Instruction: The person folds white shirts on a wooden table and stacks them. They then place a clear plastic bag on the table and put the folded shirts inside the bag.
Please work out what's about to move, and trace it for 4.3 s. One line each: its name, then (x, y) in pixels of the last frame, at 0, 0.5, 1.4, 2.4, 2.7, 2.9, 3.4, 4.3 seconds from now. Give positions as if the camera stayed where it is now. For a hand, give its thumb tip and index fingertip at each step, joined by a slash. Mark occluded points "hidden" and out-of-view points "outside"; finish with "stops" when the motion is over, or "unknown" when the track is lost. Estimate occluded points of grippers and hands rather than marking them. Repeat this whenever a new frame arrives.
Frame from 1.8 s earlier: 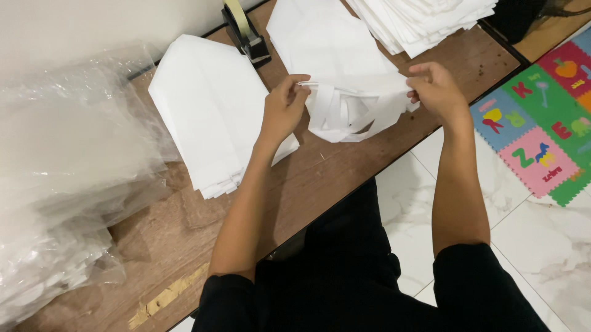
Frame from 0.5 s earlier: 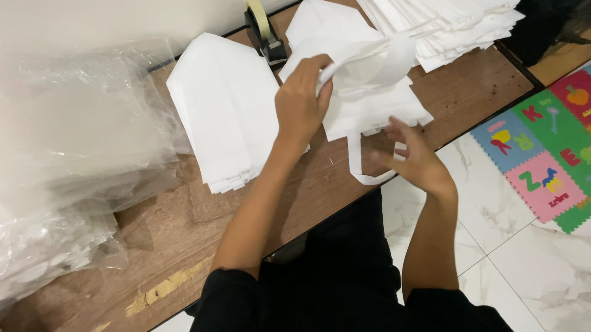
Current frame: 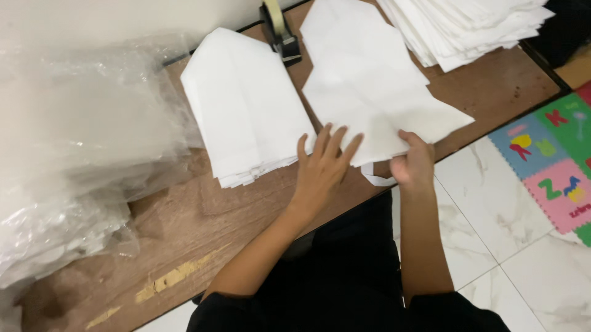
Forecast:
white fabric tote bag: (379, 111) (387, 112) (261, 106) (233, 99) (232, 99) (236, 96) stops
left hand: (346, 163)/(357, 136) (276, 161)/(259, 131) (207, 144)/(218, 138) (244, 168)/(239, 147) (250, 166)/(241, 146) (242, 163)/(243, 142) (252, 182)/(242, 142) (256, 175)/(242, 139)
right hand: (399, 125)/(415, 124) (410, 136)/(414, 125) (283, 139)/(288, 123) (297, 132)/(299, 107) (299, 143)/(290, 116) (287, 147)/(277, 142) (294, 159)/(276, 138) (342, 135)/(337, 109)

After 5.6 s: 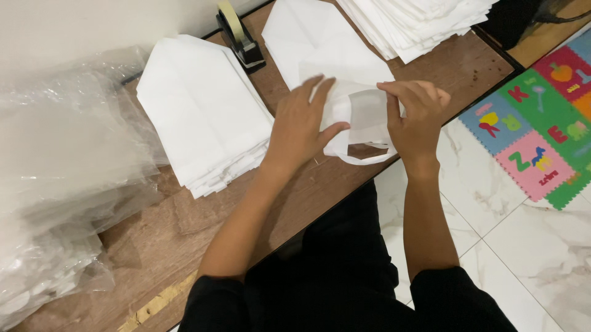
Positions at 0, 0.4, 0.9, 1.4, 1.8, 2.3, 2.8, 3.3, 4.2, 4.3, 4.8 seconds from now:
white fabric tote bag: (346, 92) (349, 93) (343, 92) (356, 106) (351, 119) (362, 105) (245, 70) (198, 101) (192, 103) (196, 103) (197, 105)
left hand: (345, 130)/(329, 80) (319, 130)/(325, 107) (310, 107)/(321, 101) (320, 124)/(322, 113) (340, 151)/(339, 155) (278, 179)/(259, 157) (237, 170)/(223, 153) (196, 164)/(204, 152) (173, 168)/(131, 174) (181, 167)/(134, 163) (215, 164)/(209, 153)
right hand: (389, 89)/(377, 86) (378, 107)/(371, 99) (389, 119)/(399, 101) (386, 127)/(415, 122) (397, 141)/(381, 129) (364, 123)/(363, 115) (234, 96)/(249, 66) (222, 126)/(223, 120) (246, 133)/(250, 135) (246, 132)/(252, 132) (272, 132)/(280, 111)

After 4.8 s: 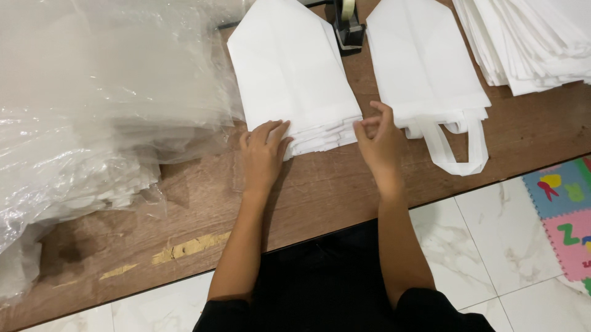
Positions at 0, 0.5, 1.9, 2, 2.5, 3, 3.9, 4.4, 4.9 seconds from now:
white fabric tote bag: (425, 60) (425, 60) (413, 101) (414, 101) (436, 105) (448, 120) (420, 120) (414, 120) (444, 115)
left hand: (289, 138)/(289, 125) (294, 144)/(289, 130) (417, 140)/(427, 132) (419, 137)/(428, 129) (432, 130)/(441, 120) (420, 171)/(427, 143) (379, 152)/(377, 137) (372, 154)/(351, 119) (377, 147)/(388, 97)
right hand: (360, 125)/(374, 107) (419, 143)/(415, 120) (455, 154)/(466, 141) (460, 157)/(470, 148) (529, 157)/(482, 149) (467, 158)/(476, 156) (489, 153)/(468, 146) (441, 166)/(458, 149) (452, 157)/(490, 137)

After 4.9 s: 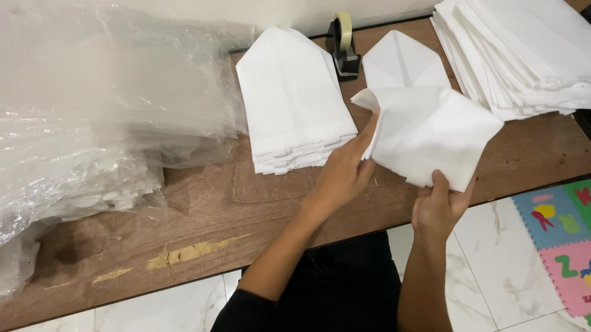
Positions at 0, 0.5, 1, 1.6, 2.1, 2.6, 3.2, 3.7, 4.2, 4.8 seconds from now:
white fabric tote bag: (429, 134) (344, 122) (357, 136) (323, 103) (295, 93) (291, 87) stops
white fabric tote bag: (404, 65) (404, 65) (404, 65) (404, 65) (404, 65) (404, 65) (404, 65) (404, 65) (404, 65) (422, 82)
left hand: (367, 157)/(376, 112) (312, 177)/(278, 150) (325, 193)/(332, 144) (292, 176)/(279, 127) (276, 152)/(232, 125) (278, 144)/(277, 137) (280, 148)/(281, 142) (295, 160)/(284, 143) stops
right hand: (437, 172)/(471, 155) (374, 168)/(400, 141) (374, 190)/(394, 142) (356, 159)/(378, 108) (339, 129)/(357, 104) (335, 122)/(361, 93) (324, 139)/(326, 126) (336, 147)/(337, 127) (408, 162)/(405, 142) (430, 148)/(430, 137)

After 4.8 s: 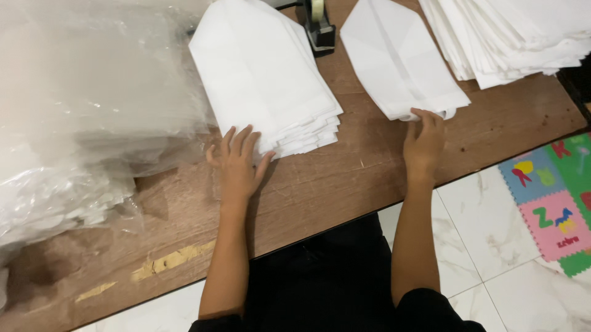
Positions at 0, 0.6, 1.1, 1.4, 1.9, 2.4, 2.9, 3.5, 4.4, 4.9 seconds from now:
white fabric tote bag: (402, 63) (398, 64) (389, 63) (396, 78) (396, 51) (398, 56) (379, 101) (375, 112) (381, 105) (386, 93)
left hand: (273, 154)/(259, 136) (261, 148)/(224, 129) (265, 148)/(239, 131) (256, 150)/(237, 138) (224, 137)/(236, 162) (240, 140)/(238, 170) (347, 126)/(356, 121) (360, 128)/(342, 127) (361, 126)/(336, 118) (367, 142)/(369, 118)
right hand: (414, 126)/(412, 114) (402, 129)/(405, 122) (429, 99)/(433, 91) (421, 129)/(416, 122) (332, 99)/(359, 99) (428, 101)/(415, 89) (430, 54)/(412, 39) (374, 145)/(393, 99) (393, 150)/(407, 118) (419, 156)/(414, 126)

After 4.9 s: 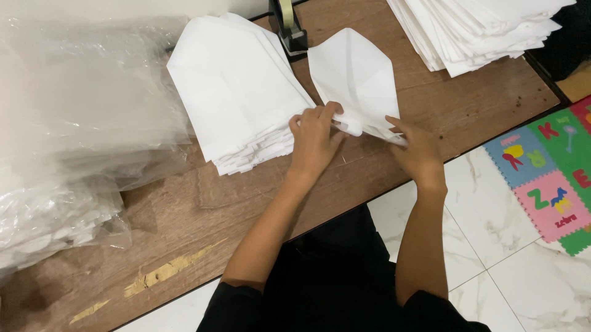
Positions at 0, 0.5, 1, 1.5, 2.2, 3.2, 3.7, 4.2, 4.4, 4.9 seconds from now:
white fabric tote bag: (356, 88) (369, 89) (393, 122) (393, 114) (287, 138) (222, 94) (223, 83) stops
left hand: (343, 136)/(341, 113) (341, 122)/(350, 119) (363, 165)/(366, 170) (333, 173)/(318, 156) (256, 197)/(254, 181) (216, 161)/(184, 156) (224, 151)/(221, 134) (233, 158)/(218, 139) (204, 145)/(195, 158) (216, 149)/(217, 162)
right hand: (395, 146)/(387, 117) (392, 154)/(422, 155) (441, 162)/(413, 136) (456, 162)/(429, 137) (355, 104)/(329, 110) (304, 107)/(310, 70) (296, 104)/(302, 62) (289, 109)/(293, 87) (290, 95)/(312, 93) (281, 97)/(297, 104)

